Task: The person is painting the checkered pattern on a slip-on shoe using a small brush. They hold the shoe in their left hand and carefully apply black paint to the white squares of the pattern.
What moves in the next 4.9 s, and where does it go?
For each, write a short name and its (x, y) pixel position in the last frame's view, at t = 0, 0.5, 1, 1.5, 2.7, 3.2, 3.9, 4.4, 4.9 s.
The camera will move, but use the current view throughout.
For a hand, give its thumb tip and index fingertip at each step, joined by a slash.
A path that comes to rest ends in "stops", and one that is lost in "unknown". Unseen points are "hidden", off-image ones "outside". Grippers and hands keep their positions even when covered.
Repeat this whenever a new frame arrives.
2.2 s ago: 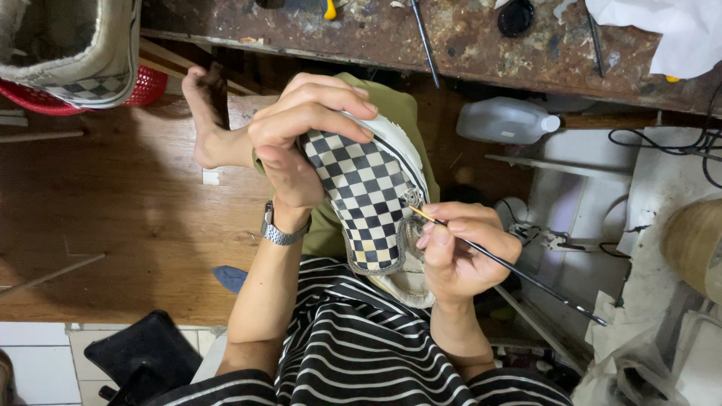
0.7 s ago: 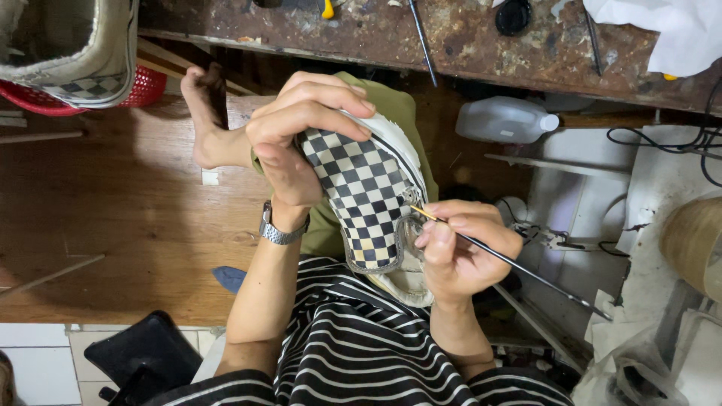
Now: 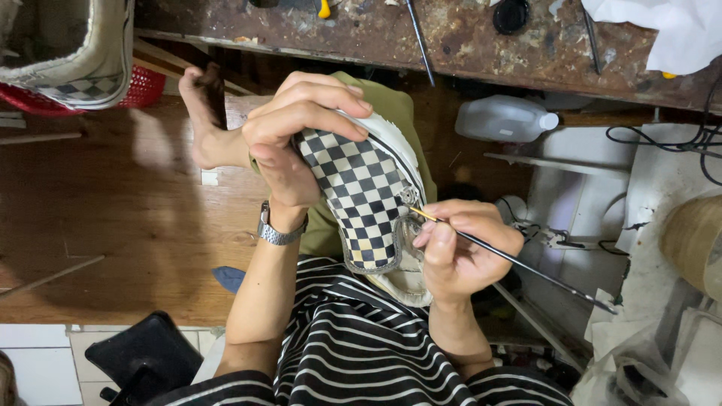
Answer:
checkered slip-on shoe: (368, 202) (369, 202) (368, 202) (369, 202) (368, 203) (369, 202) (369, 202) (382, 211) (388, 203)
thin black paintbrush with gold ferrule: (511, 259) (510, 259) (510, 260) (510, 260) (513, 262) (513, 261) (511, 261) (633, 116) (625, 37)
right hand: (445, 224)/(466, 219) (441, 222)/(455, 223) (442, 224)/(462, 222) (443, 224)/(462, 223) (445, 226)/(466, 224) (445, 224)/(468, 220) (443, 222)/(455, 220) (609, 96)/(624, 93) (569, 18)/(588, 7)

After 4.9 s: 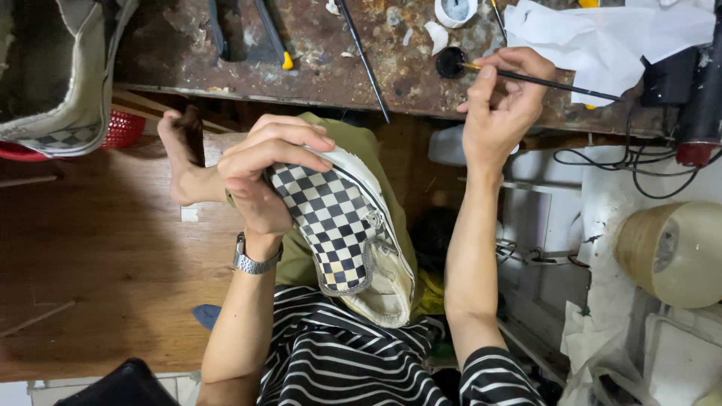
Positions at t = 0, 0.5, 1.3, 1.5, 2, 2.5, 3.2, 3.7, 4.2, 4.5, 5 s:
thin black paintbrush with gold ferrule: (539, 81) (538, 80) (471, 281) (465, 279) (463, 278) (462, 278) (462, 278) (465, 279) stops
right hand: (493, 67)/(507, 58) (492, 67)/(506, 55) (414, 246)/(432, 247) (406, 248)/(427, 244) (406, 247)/(427, 244) (404, 246)/(415, 244) (405, 247)/(423, 242) (406, 249)/(426, 244) (407, 248)/(426, 242) (409, 249)/(430, 246) (409, 248)/(424, 245)

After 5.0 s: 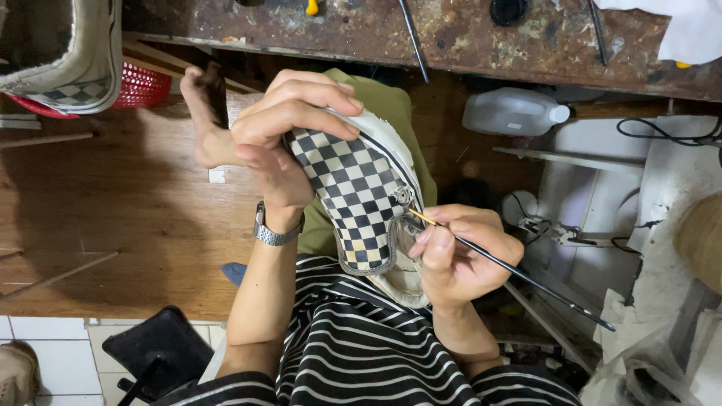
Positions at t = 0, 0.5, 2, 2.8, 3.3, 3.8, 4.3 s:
thin black paintbrush with gold ferrule: (510, 268) (507, 269) (505, 266) (507, 264) (509, 265) (505, 263) (536, 257)
right hand: (442, 229)/(459, 226) (438, 231)/(458, 227) (441, 228)/(462, 225) (441, 226)/(457, 223) (443, 227)/(463, 225) (437, 226)/(459, 221) (479, 228)/(503, 227)

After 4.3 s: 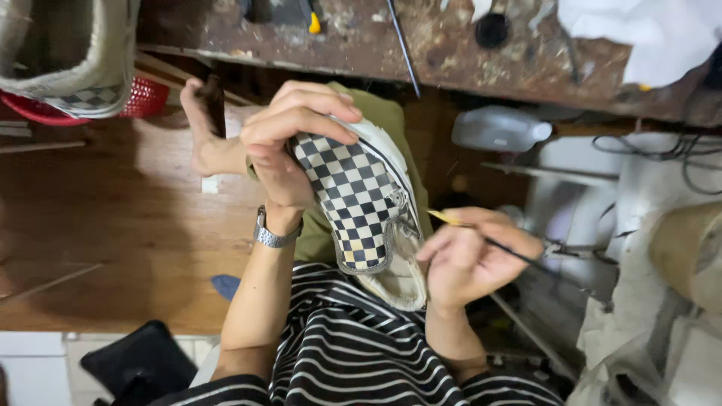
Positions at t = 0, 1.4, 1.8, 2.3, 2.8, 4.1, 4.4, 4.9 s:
checkered slip-on shoe: (361, 206) (332, 245) (355, 227) (365, 209) (363, 207) (358, 201) stops
thin black paintbrush with gold ferrule: (519, 256) (585, 175) (626, 52) (603, 39) (610, 40) (504, 260) (500, 260) (499, 264)
left hand: (251, 157)/(353, 142) (194, 193)/(315, 155) (206, 183)/(322, 145) (219, 172)/(332, 136) (221, 173)/(332, 138) (225, 174)/(329, 147) stops
right hand: (468, 231)/(489, 229) (551, 160)/(578, 146) (565, 30)/(622, 8) (543, 23)/outside (548, 20)/outside (432, 225)/(472, 222) (430, 227)/(466, 223) (429, 231)/(468, 224)

